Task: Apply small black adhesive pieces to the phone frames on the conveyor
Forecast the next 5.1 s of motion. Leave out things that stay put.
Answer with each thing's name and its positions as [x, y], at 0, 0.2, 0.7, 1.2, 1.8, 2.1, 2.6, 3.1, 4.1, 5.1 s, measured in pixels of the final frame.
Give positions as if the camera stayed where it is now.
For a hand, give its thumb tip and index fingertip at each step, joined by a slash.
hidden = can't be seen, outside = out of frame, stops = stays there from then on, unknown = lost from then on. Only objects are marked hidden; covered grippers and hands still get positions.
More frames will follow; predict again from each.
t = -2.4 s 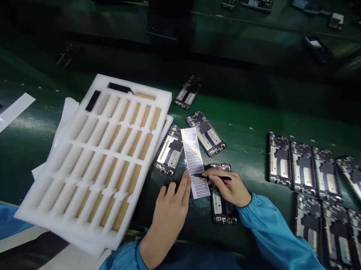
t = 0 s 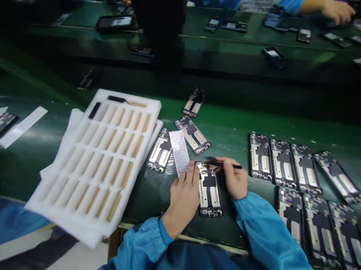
black tweezers: [223, 164] [234, 161] [177, 178] [176, 179] [177, 179] [177, 179] [194, 208] [207, 216] [222, 245] [225, 249]
small black plastic modules: hidden hidden hidden hidden hidden hidden [160, 214] [168, 219] [175, 238] [178, 236]
left hand: [186, 185]/[195, 166] [159, 202]/[166, 179] [146, 215]/[161, 188] [148, 211]/[162, 185] [149, 211]/[162, 184] [152, 207]/[162, 184] [167, 221]/[173, 207] [174, 228]/[184, 219] [182, 255]/[195, 237] [178, 244]/[194, 225]
right hand: [227, 161]/[217, 159] [233, 157]/[223, 159] [173, 173]/[172, 177] [172, 175]/[171, 180] [173, 176]/[172, 180] [174, 175]/[172, 179] [193, 199]/[181, 205] [206, 208]/[192, 214] [228, 238]/[207, 236] [224, 240]/[207, 245]

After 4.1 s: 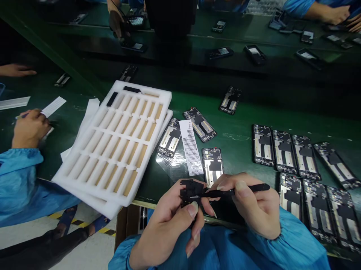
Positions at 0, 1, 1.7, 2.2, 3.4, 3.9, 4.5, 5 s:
black tweezers: [232, 192] [234, 196] [249, 157] [241, 183] [272, 180] hidden hidden [270, 190]
black and silver phone frame: [231, 100] [231, 100] [231, 100] [231, 100] [260, 101] [262, 98] [250, 127] [237, 170]
small black plastic modules: [192, 192] [193, 192] [190, 189] [194, 188] hidden [247, 103] [220, 128] [246, 198]
left hand: [199, 201]/[208, 191] [194, 196]/[206, 185] [192, 187]/[202, 188] [193, 182]/[204, 192] [259, 113]/[258, 107] [251, 105]/[248, 100] [225, 131]/[226, 124] [241, 200]/[247, 195]
right hand: [238, 184]/[219, 190] [233, 191]/[219, 195] [258, 146]/[246, 152] [222, 182]/[213, 186] [264, 171]/[258, 181] [264, 95]/[266, 96] [246, 131]/[259, 119] [259, 184]/[260, 188]

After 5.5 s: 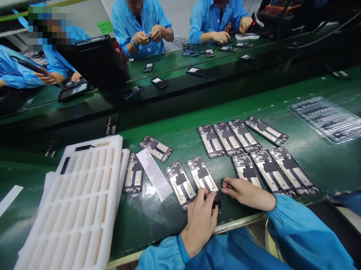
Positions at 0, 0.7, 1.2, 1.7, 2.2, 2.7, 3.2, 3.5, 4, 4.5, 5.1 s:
black tweezers: hidden hidden hidden [160, 163] [166, 180] [162, 179] [160, 180] [199, 158] [168, 174] [164, 178] [164, 178]
left hand: [213, 206]/[218, 195] [212, 206]/[216, 194] [192, 203]/[194, 185] [146, 207]/[155, 188] [152, 211]/[157, 191] [153, 208]/[158, 191] [153, 206]/[157, 190] [149, 204]/[153, 189] [153, 209]/[160, 191] [156, 207]/[161, 190] [156, 207]/[161, 191]
right hand: [222, 189]/[227, 193] [219, 192]/[225, 192] [215, 181]/[227, 188] [150, 165]/[160, 168] [161, 180]/[160, 183] [157, 181]/[157, 184] [156, 180]/[152, 184] [193, 156]/[190, 161] [164, 175]/[161, 180] [160, 179]/[157, 182] [160, 179]/[157, 182]

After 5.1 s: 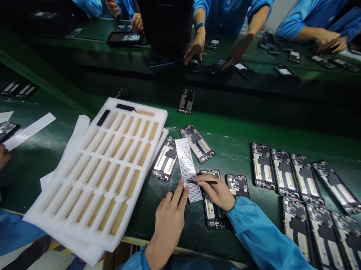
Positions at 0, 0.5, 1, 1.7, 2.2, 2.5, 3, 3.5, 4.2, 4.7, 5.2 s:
black tweezers: [204, 182] [203, 180] [223, 182] [254, 185] [299, 205] [273, 203] [229, 200] [190, 197] [200, 234] [209, 249] [210, 254]
black and silver phone frame: [238, 187] [238, 187] [238, 187] [238, 187] [238, 187] [239, 203] [246, 175] [257, 123] stops
left hand: [177, 202]/[187, 188] [178, 202]/[187, 189] [177, 201]/[187, 188] [177, 199]/[188, 187] [176, 199]/[188, 187] [174, 201]/[185, 188] [157, 215]/[158, 196] [148, 232]/[165, 205] [159, 252]/[177, 228] [179, 244]/[188, 233] [179, 241]/[189, 235]
right hand: [200, 181]/[193, 182] [199, 180]/[193, 182] [221, 181]/[211, 179] [252, 182]/[240, 180] [273, 198]/[266, 188] [251, 205]/[254, 213] unknown

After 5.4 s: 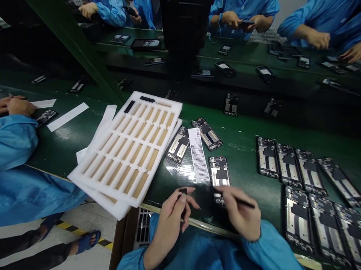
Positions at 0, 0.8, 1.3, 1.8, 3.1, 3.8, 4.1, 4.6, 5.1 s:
black tweezers: [237, 200] [215, 168] [215, 186] [212, 186] [212, 186] [232, 200] [237, 205] [241, 208] [274, 218]
small black plastic modules: [183, 195] hidden hidden hidden hidden [203, 198] [206, 200] [212, 203] hidden
left hand: [185, 195]/[192, 190] [181, 186]/[193, 170] [174, 205]/[191, 188] [175, 206]/[191, 188] [176, 203]/[191, 188] [208, 202]/[212, 203] [211, 205]/[217, 202] [213, 208]/[219, 193] [215, 210]/[232, 194]
right hand: [220, 189]/[212, 186] [213, 167]/[206, 168] [211, 185]/[204, 185] [209, 185]/[202, 185] [209, 184]/[202, 186] [229, 197]/[217, 198] [235, 204]/[221, 202] [238, 210]/[224, 206] [263, 209]/[248, 205]

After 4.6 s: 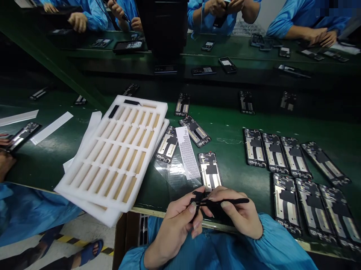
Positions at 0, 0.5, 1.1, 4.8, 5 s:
black tweezers: [225, 202] [261, 207] hidden [199, 197] [195, 198]
black and silver phone frame: [210, 173] [210, 173] [211, 171] [251, 107] [251, 107]
small black plastic modules: [197, 200] hidden hidden [163, 263] hidden
left hand: [197, 205]/[205, 189] [206, 206]/[220, 189] [216, 197]/[223, 188] outside/[184, 247] [162, 226]/[173, 207]
right hand: [221, 204]/[209, 201] [250, 200]/[237, 197] [237, 213]/[222, 198] [196, 193]/[192, 197] [193, 197]/[187, 198]

